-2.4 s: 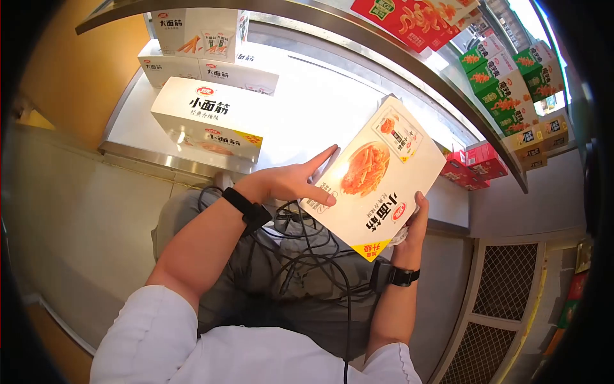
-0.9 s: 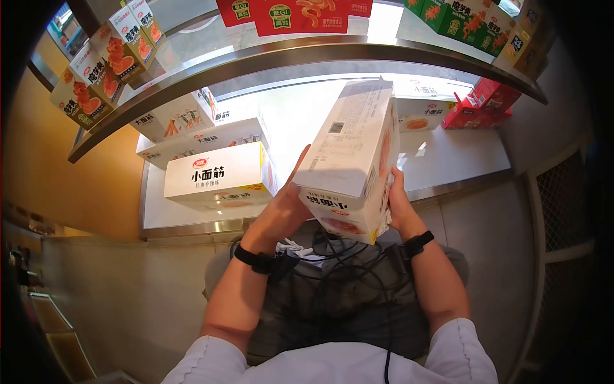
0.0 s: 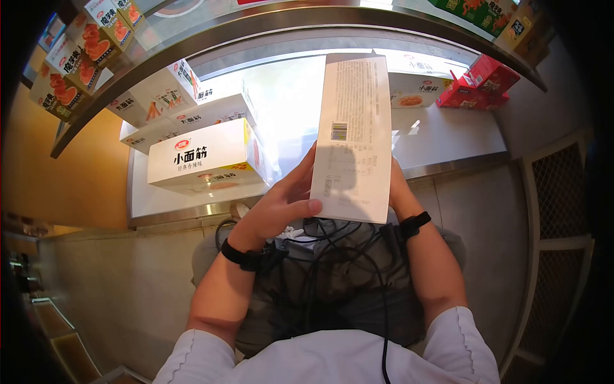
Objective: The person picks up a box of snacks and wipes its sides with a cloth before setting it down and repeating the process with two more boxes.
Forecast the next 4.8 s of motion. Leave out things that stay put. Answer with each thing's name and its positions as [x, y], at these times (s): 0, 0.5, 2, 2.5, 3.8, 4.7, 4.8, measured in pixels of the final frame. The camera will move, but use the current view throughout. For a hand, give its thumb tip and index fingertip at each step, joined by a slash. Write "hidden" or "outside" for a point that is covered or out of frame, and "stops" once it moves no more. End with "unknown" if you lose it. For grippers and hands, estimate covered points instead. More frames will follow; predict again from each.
white snack box with yellow corner: [353, 139] [356, 141] [313, 126] [359, 147] [347, 162] stops
crumpled white wiping cloth: hidden hidden [385, 203] hidden [407, 140] [400, 128] [396, 127]
left hand: [322, 206]/[321, 145] [324, 212]/[321, 145] [281, 161]/[289, 133] [250, 147]/[274, 135] [308, 172]/[291, 154] [314, 175]/[296, 151] [319, 178]/[296, 151]
right hand: [381, 142]/[361, 146] [381, 141]/[358, 147] [386, 145]/[374, 144] [436, 129]/[420, 127] [418, 134]/[418, 128] [399, 136]/[401, 129] [395, 136]/[395, 126]

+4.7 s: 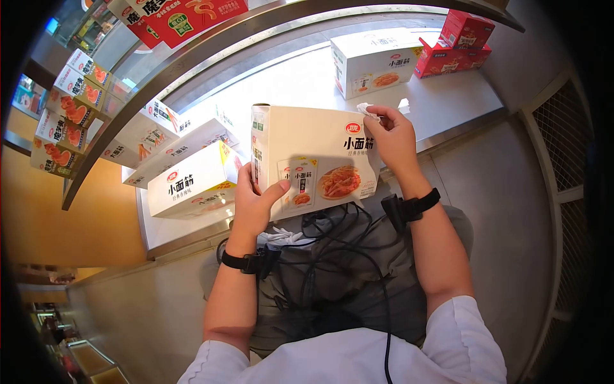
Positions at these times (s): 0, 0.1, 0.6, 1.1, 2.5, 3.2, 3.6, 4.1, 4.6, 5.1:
white snack box with yellow corner: [315, 161] [314, 162] [312, 162] [301, 152] [293, 148] [294, 149] [292, 143] [292, 141] [305, 134] [305, 127]
crumpled white wiping cloth: [367, 111] [361, 112] [330, 123] [361, 140] [323, 163] [337, 155] [306, 165] [325, 154] [346, 129] [325, 129]
left hand: [283, 181]/[267, 161] [288, 182]/[267, 161] [314, 198]/[282, 163] [274, 170]/[264, 168] [258, 162]/[260, 173] [259, 164]/[267, 169] [281, 170]/[264, 168] [302, 188]/[274, 166] [301, 191]/[278, 149] [313, 203]/[289, 152]
right hand: [368, 120]/[369, 112] [361, 122]/[361, 111] [329, 152]/[322, 133] [356, 144]/[359, 136] [324, 169]/[327, 161] [339, 163]/[344, 157] [311, 180]/[309, 164] [312, 172]/[317, 132] [345, 139]/[342, 116] [307, 185]/[294, 160]

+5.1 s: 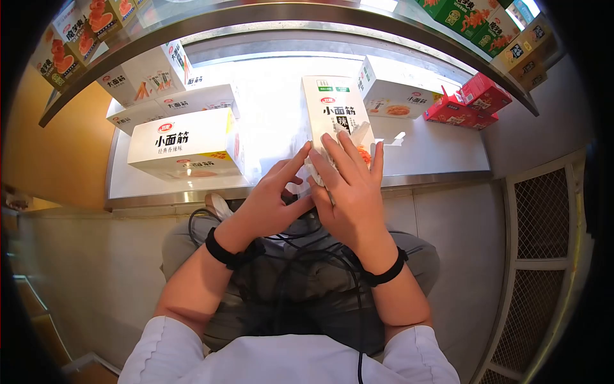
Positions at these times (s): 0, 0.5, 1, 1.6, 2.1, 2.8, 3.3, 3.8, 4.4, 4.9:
white snack box with yellow corner: [337, 127] [327, 129] [327, 138] [343, 206] [356, 193] [311, 140] [332, 138] [341, 147] [321, 147] [333, 146]
crumpled white wiping cloth: [357, 136] [355, 151] [350, 181] [393, 147] [369, 150] [355, 143] [384, 135] [401, 154] [384, 135] [398, 138]
left hand: [316, 201]/[308, 144] [317, 195]/[295, 148] [304, 175]/[287, 143] [331, 238]/[318, 156] [337, 221]/[313, 158] [301, 162]/[290, 139] [304, 168]/[307, 170] [313, 182]/[299, 171] [304, 174]/[287, 165] [309, 172]/[295, 175]
right hand: [319, 182]/[317, 154] [354, 160]/[357, 138] [348, 189]/[348, 165] [387, 154]/[387, 129] [337, 203]/[322, 176] [305, 213]/[318, 161] [337, 176]/[361, 141] [387, 174]/[395, 142] [349, 190]/[365, 149] [367, 186]/[384, 145]

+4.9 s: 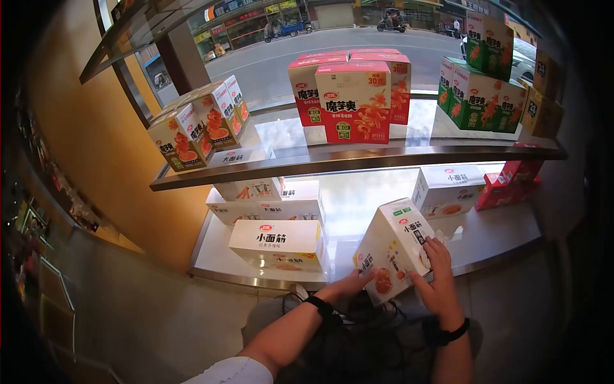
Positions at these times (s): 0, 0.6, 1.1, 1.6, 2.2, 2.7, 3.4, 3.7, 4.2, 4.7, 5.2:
white snack box with yellow corner: [394, 250] [402, 253] [381, 251] [382, 261] [381, 270] stops
crumpled white wiping cloth: [436, 239] [447, 243] [435, 258] hidden hidden [427, 261] [419, 270] [420, 270] [417, 255] [414, 244] [414, 282]
left hand: [376, 270]/[365, 273] [374, 271]/[365, 268] [353, 251]/[330, 244] [358, 264]/[341, 246] [359, 269]/[343, 256] stops
right hand: [415, 276]/[427, 245] [434, 273]/[440, 243] [423, 266]/[427, 245] [414, 265]/[419, 264] [423, 279]/[427, 274] [425, 262]/[430, 258] [419, 271]/[420, 265] [422, 276]/[424, 275] [407, 269]/[418, 250] [403, 264]/[416, 239] [412, 296]/[417, 289]

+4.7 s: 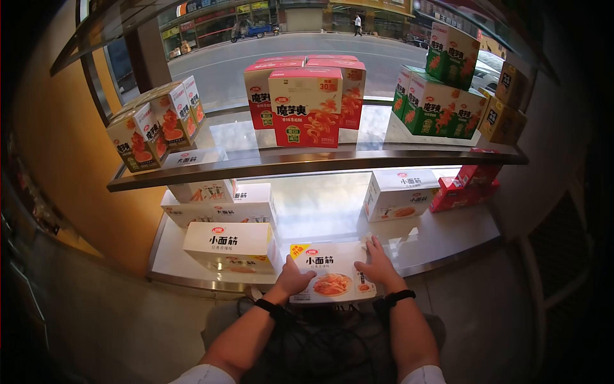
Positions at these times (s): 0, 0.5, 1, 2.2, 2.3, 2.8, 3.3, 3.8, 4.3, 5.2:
crumpled white wiping cloth: [366, 246] [369, 282] [363, 277] hidden hidden [353, 263] [344, 251] hidden hidden [330, 264]
right hand: [356, 264]/[369, 241] [367, 295]/[372, 289] [358, 285]/[363, 283] [344, 309]/[346, 296] [344, 311]/[345, 298] [345, 268]/[348, 262] [341, 275]/[346, 255] [332, 308]/[329, 303] [328, 300]/[330, 295] [332, 279]/[335, 264]

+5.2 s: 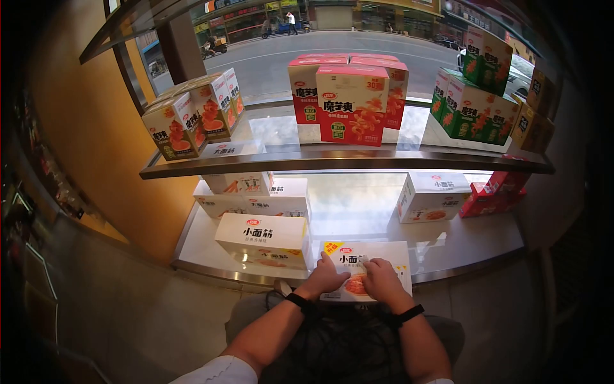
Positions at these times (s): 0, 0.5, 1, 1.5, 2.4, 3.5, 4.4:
crumpled white wiping cloth: [363, 262] [361, 273] [359, 284] [357, 288] [329, 247] [360, 277] [365, 278]
left hand: [349, 275]/[318, 252] [357, 278]/[351, 257] [357, 291]/[358, 282] [358, 299]/[356, 296] [331, 251]/[327, 245] [353, 279]/[359, 271] [354, 275]/[342, 259]
right hand: [363, 278]/[367, 263] [357, 293]/[357, 287] [360, 291]/[366, 284] [377, 266]/[380, 264] [379, 263]/[383, 263] [361, 280]/[363, 272] [368, 283]/[372, 278]

